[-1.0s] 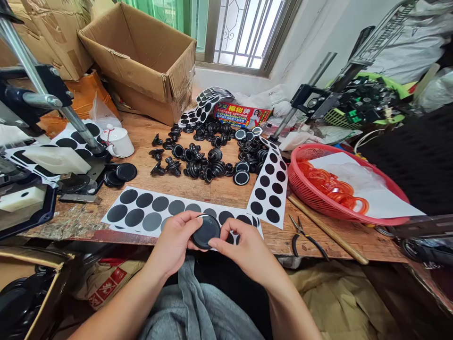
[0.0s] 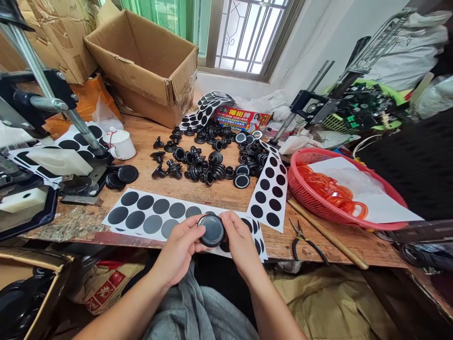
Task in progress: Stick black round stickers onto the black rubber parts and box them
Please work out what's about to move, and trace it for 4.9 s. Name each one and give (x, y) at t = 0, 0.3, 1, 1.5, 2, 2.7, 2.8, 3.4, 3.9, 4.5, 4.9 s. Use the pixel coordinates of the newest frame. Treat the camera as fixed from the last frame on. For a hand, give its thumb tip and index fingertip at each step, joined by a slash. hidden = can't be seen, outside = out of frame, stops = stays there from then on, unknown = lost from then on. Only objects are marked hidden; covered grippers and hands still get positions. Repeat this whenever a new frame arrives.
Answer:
black round rubber part: (211, 230) (208, 228) (124, 173) (133, 171) (130, 178) stops
black round rubber part: (159, 172) (159, 172) (159, 172) (159, 172) (162, 170) (219, 214) (223, 214) (227, 215) (225, 229) stops
white sheet of black round stickers: (176, 218) (176, 218) (176, 218) (180, 222) (191, 224) (182, 221) (183, 221) (178, 220) stops
black round sticker: hidden hidden hidden hidden hidden hidden hidden (281, 219) (225, 228) (222, 230) (222, 230)
left hand: (208, 225)/(215, 215) (210, 231)/(213, 214) (133, 181)/(136, 168) (136, 174)/(136, 163) (162, 172)/(164, 167) (218, 207)/(223, 206) (223, 207)/(228, 208) (227, 206)/(235, 210) (217, 237)/(223, 210) (217, 240)/(222, 212) (219, 237)/(223, 211)
right hand: (223, 213)/(219, 225) (215, 221)/(214, 222) (200, 222)/(199, 226) (236, 226)/(233, 224) (257, 226)/(251, 225) (251, 220)/(248, 221) (251, 221)/(247, 221) (303, 226)/(291, 227) (242, 221)/(240, 225) (235, 223)/(234, 229) (235, 222)/(235, 228)

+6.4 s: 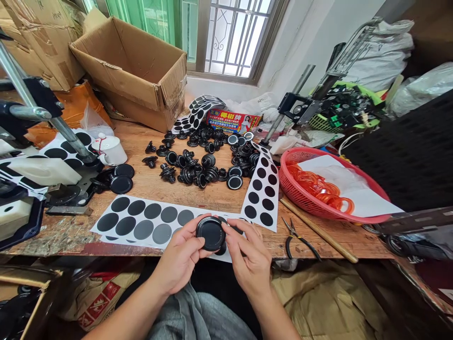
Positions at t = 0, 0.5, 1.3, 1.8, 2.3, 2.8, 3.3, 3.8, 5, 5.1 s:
black round rubber part: (210, 234) (209, 237) (166, 200) (136, 186) stops
black round rubber part: hidden hidden hidden (170, 165) (188, 215) (190, 225) (198, 214) stops
black round rubber part: hidden hidden hidden (180, 161) (198, 218) (226, 198) stops
black round sticker: (210, 233) (209, 237) (165, 200) hidden hidden hidden hidden hidden hidden hidden
left hand: (207, 238)/(212, 215) (205, 229)/(212, 217) (165, 193)/(168, 188) (140, 181)/(138, 169) (192, 228)/(197, 201) (197, 227)/(197, 221) (201, 216)/(200, 209) (205, 215)/(206, 211) (203, 213)/(201, 208) (203, 213)/(201, 207)
right hand: (230, 236)/(226, 221) (217, 227)/(215, 227) (184, 202)/(188, 205) (163, 178)/(166, 165) (189, 225)/(191, 201) (220, 202)/(226, 193) (226, 221)/(222, 220) (227, 218)/(223, 217) (233, 233)/(236, 235) (244, 228)/(243, 229)

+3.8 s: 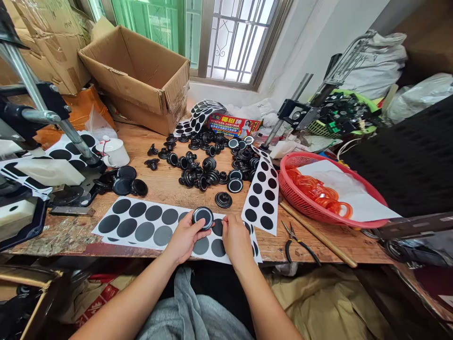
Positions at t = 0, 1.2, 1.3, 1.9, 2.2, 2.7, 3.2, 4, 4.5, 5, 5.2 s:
black round rubber part: (202, 219) (200, 217) (200, 217) (210, 228) (209, 227) (209, 228) (210, 229) (204, 227) (204, 230) (196, 239) (169, 201)
black round sticker: hidden (230, 229) (237, 228) (210, 226) (209, 226) (209, 227) (210, 227) (205, 226) (205, 230) hidden hidden
left hand: (206, 217)/(206, 213) (204, 215)/(202, 210) (204, 215)/(202, 209) (205, 238)/(209, 212) (205, 239)/(209, 212) (206, 233)/(209, 211) (207, 233)/(208, 211) (202, 231)/(204, 212) (201, 229)/(206, 214) (198, 229)/(206, 220) (171, 203)/(178, 194)
right hand: (227, 220)/(223, 219) (233, 234)/(236, 237) (244, 230)/(243, 231) (225, 219)/(220, 219) (223, 219)/(219, 221) (223, 218)/(221, 222) (222, 219)/(221, 223) (224, 225)/(216, 222) (216, 227)/(214, 221) (191, 222)/(204, 227) (192, 217)/(197, 215)

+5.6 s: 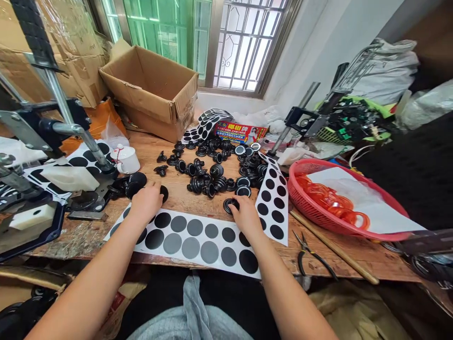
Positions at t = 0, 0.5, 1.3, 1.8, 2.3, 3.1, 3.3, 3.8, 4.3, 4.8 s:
black round rubber part: (231, 205) (197, 230) (196, 225) (195, 226) (212, 238) (212, 241) (212, 241) (211, 242) (211, 241) (209, 238)
black round sticker: hidden hidden hidden (234, 245) (213, 239) (212, 240) (212, 240) (211, 241) (210, 241) (209, 238)
left hand: (163, 194)/(165, 185) (203, 226)/(204, 220) (198, 220)/(198, 218) (198, 220)/(198, 218) (208, 249)/(213, 222) (210, 247)/(215, 224) (211, 247)/(216, 224) (210, 246)/(216, 224) (209, 244)/(213, 224) (206, 243)/(211, 223)
right hand: (232, 204)/(231, 197) (216, 236)/(213, 236) (217, 246)/(210, 245) (244, 251)/(241, 251) (225, 231)/(222, 237) (224, 232)/(223, 240) (224, 233)/(223, 241) (223, 233)/(223, 238) (225, 234)/(220, 238) (220, 244)/(222, 223)

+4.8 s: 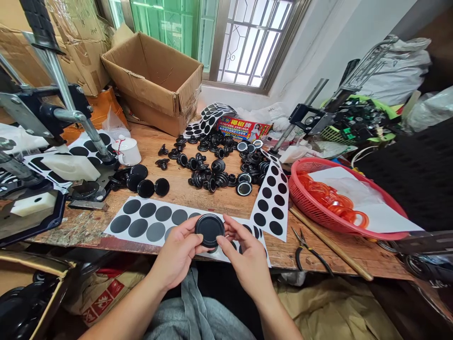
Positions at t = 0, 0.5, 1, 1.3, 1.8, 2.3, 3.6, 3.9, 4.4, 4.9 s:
black round rubber part: (210, 230) (210, 238) (160, 188) (158, 188) (144, 186) stops
black round rubber part: hidden hidden hidden (210, 185) (181, 216) (179, 207) (229, 224) (234, 225) stops
white sheet of black round stickers: (178, 227) (178, 227) (178, 227) (178, 227) (185, 228) (194, 234) (176, 230) stops
left hand: (207, 234)/(213, 215) (210, 236)/(218, 221) (162, 194)/(167, 183) (160, 187)/(161, 177) (183, 212)/(186, 213) (180, 208)/(180, 199) (231, 223)/(229, 216) (241, 225)/(238, 219) stops
right hand: (221, 236)/(223, 216) (211, 224)/(220, 232) (203, 204)/(208, 195) (213, 187)/(214, 187) (199, 237)/(198, 220) (218, 233)/(216, 222) (254, 241)/(249, 242) (257, 242)/(254, 244) (256, 247)/(250, 244) (311, 246)/(303, 255)

